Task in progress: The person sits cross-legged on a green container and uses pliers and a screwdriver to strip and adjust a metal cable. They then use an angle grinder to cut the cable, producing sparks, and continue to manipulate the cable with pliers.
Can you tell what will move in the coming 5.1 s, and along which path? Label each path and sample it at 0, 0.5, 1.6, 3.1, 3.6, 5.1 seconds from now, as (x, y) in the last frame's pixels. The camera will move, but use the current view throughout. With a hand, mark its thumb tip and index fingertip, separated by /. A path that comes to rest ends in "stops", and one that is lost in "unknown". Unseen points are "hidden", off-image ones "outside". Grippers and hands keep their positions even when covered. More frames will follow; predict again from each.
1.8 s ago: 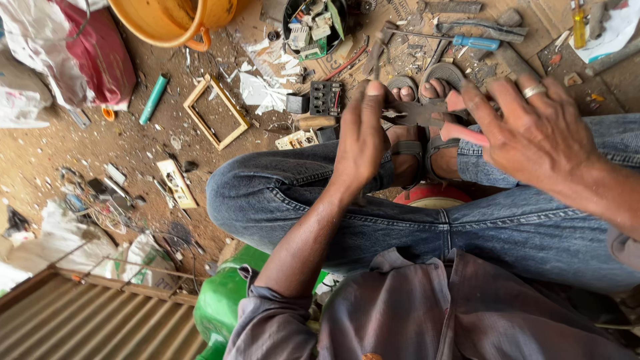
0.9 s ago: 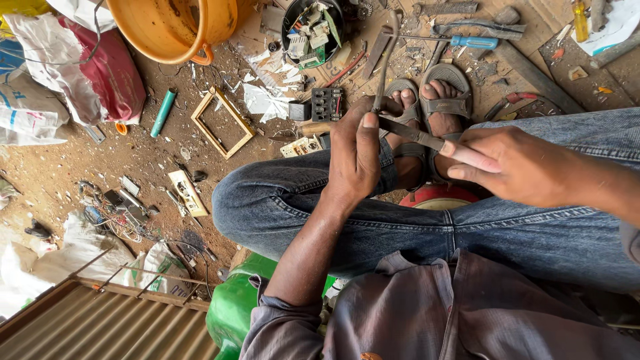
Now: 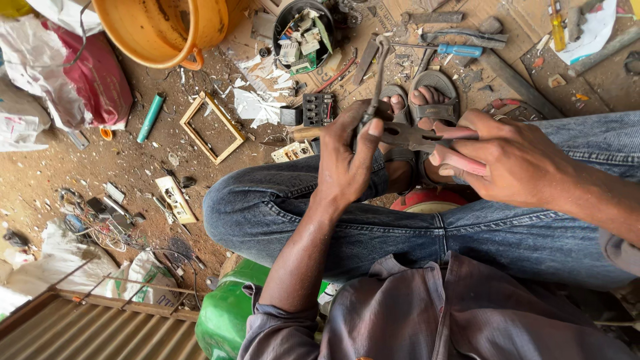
pink-handled pliers: (432, 143) (478, 162) (543, 152) (509, 138) (490, 144) (447, 176)
metal part with curved cable: (376, 116) (426, 160) (496, 136) (455, 121) (440, 124) (403, 157)
blue-handled screwdriver: (440, 48) (440, 48) hidden (211, 164) (267, 147) (210, 196)
left hand: (376, 122)/(381, 115) (321, 126)/(357, 102) outside (185, 131)/(196, 108) (278, 123)/(266, 108) (255, 176)/(263, 172)
right hand: (448, 179)/(432, 152) (493, 167)/(483, 163) (531, 159)/(528, 142) (498, 162)/(497, 144) (489, 165)/(484, 156) (449, 207)/(451, 199)

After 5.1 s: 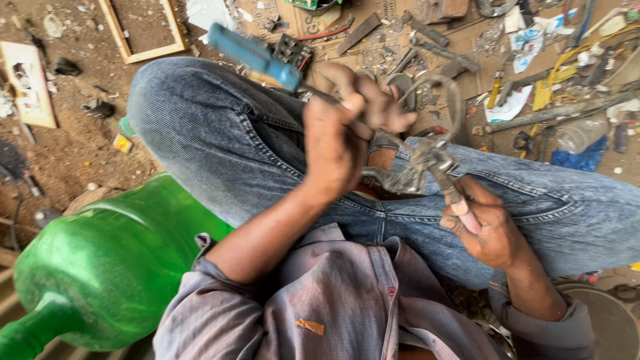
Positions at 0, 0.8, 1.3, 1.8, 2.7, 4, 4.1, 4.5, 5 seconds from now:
pink-handled pliers: (452, 195) (455, 197) (456, 199) (457, 189) (455, 178) (449, 216) (450, 221) (446, 225) (443, 226)
metal part with curved cable: (422, 162) (416, 163) (411, 167) (414, 166) (397, 144) (415, 180) (414, 191) (400, 204) (392, 209)
blue-handled screwdriver: (298, 83) (284, 135) (281, 138) (283, 142) (284, 144) (298, 216) (283, 196) (287, 112) (296, 104)
left hand: (351, 95)/(348, 97) (379, 140)/(386, 143) (373, 144)/(376, 151) (374, 144)/(376, 150) (367, 128)/(368, 142) (394, 175)/(389, 167) (391, 174)/(386, 167) (380, 165)/(385, 183) (376, 171)/(373, 182)
right hand: (440, 220)/(445, 215) (447, 223)/(454, 215) (450, 221)/(454, 204) (456, 208)/(457, 194) (461, 191)/(458, 176) (441, 243)/(444, 243) (444, 243)/(449, 242) (442, 246)/(439, 229) (443, 249)/(436, 230)

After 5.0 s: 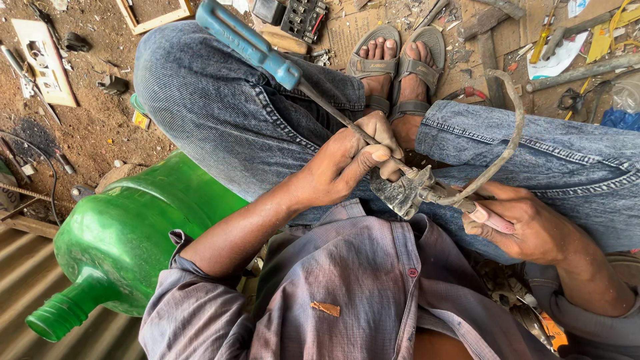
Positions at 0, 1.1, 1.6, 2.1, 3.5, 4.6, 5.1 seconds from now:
pink-handled pliers: (470, 207) (473, 179) (585, 37) (519, 82) (502, 78) stops
metal part with curved cable: (410, 191) (406, 162) (504, 9) (512, 43) (512, 36) outside (510, 36)
blue-handled screwdriver: (297, 81) (268, 86) (412, 9) outside outside hidden outside
left hand: (387, 151)/(386, 163) (375, 130)/(382, 134) outside (520, 0)/(510, 19) (509, 27)/(514, 10) outside (523, 62)/(522, 17)
right hand: (470, 231)/(462, 212) (479, 197)/(469, 177) (580, 79)/(586, 68) (515, 97)/(513, 98) (581, 47)/(603, 34) outside (623, 102)/(636, 66)

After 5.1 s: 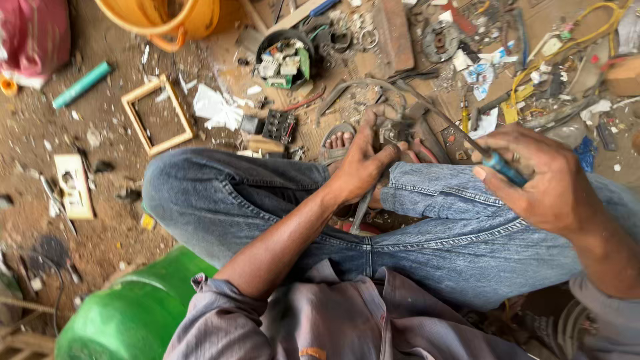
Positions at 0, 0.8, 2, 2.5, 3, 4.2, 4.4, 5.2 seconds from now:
metal part with curved cable: (392, 130) (376, 136) (390, 158) (385, 165) (376, 135) (367, 127) (366, 128) (376, 130)
blue-handled screwdriver: (486, 154) (476, 178) (441, 179) (417, 178) (496, 78) (459, 170) (460, 170) (462, 178)
left hand: (405, 147)/(398, 116) (386, 150)/(380, 106) (392, 163)/(389, 153) (386, 167)/(381, 162) (359, 117)/(365, 116) (380, 139)/(374, 96) (380, 141)/(382, 107) (386, 150)/(368, 114)
right hand: (473, 172)/(474, 146) (471, 190)/(470, 170) (414, 180)/(429, 165) (402, 181)/(409, 167) (490, 94)/(495, 86) (468, 188)/(460, 164) (468, 189)/(461, 165) (461, 188)/(456, 170)

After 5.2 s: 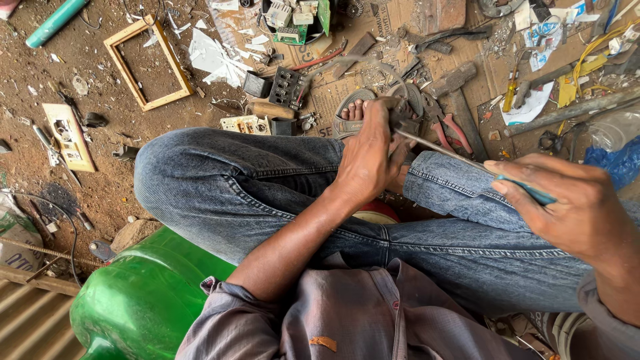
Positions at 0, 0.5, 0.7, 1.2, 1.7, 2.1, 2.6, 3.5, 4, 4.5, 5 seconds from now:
metal part with curved cable: (398, 118) (393, 93) (386, 58) (374, 61) (376, 60) (377, 52) (378, 51) (375, 51) (390, 43) (402, 46) (413, 42)
blue-handled screwdriver: (498, 177) (471, 125) (453, 85) (421, 79) (414, 96) (407, 90) (403, 90) (461, 56) outside (499, 99) (518, 99)
left hand: (408, 141)/(390, 99) (384, 103)/(382, 79) (382, 74)/(384, 49) (382, 74)/(370, 60) (376, 69)/(373, 49) (375, 61)/(369, 46) (375, 61)/(369, 44) (373, 73)/(366, 34) (389, 57)/(386, 30) (395, 43)/(389, 44) (403, 43)/(392, 42)
right hand: (496, 189)/(492, 168) (475, 125)/(460, 118) (455, 80)/(444, 72) (430, 79)/(425, 82) (436, 94)/(424, 78) (430, 76)/(431, 74) (431, 79)/(430, 74) (472, 47)/(476, 32) outside (493, 88)/(495, 71) (504, 93)/(511, 79)

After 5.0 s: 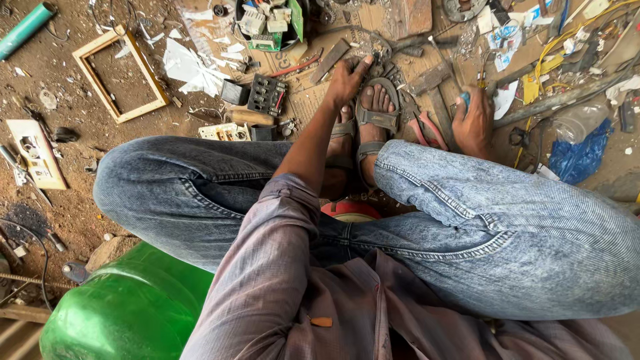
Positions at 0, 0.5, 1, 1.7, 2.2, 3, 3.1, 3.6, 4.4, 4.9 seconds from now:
pink-handled pliers: (420, 120) (416, 114) (499, 98) (426, 142) (422, 139) (421, 145) (420, 142) (419, 148) stops
metal part with curved cable: (376, 60) (375, 57) (361, 36) (368, 71) (377, 81) (385, 96) (384, 98) (385, 102) (387, 106) (384, 108)
blue-handled screwdriver: (463, 94) (451, 101) stops
left hand: (367, 60)/(358, 61) (364, 48)/(366, 61) (349, 17)/(356, 47) (351, 77)/(360, 87) (367, 91)/(370, 92) (372, 95)/(383, 91) (372, 98)/(383, 97) (373, 105)/(385, 106) (377, 109)/(383, 103) (373, 113)/(385, 100)
right hand: (459, 98)/(464, 85) (411, 122)/(426, 125) (516, 120)/(513, 122) (450, 180)/(423, 162) (454, 183)/(426, 176) (452, 188)/(431, 196) (456, 187)/(439, 201) (446, 194)/(432, 195) (436, 192)/(413, 182) (445, 199)/(411, 192)

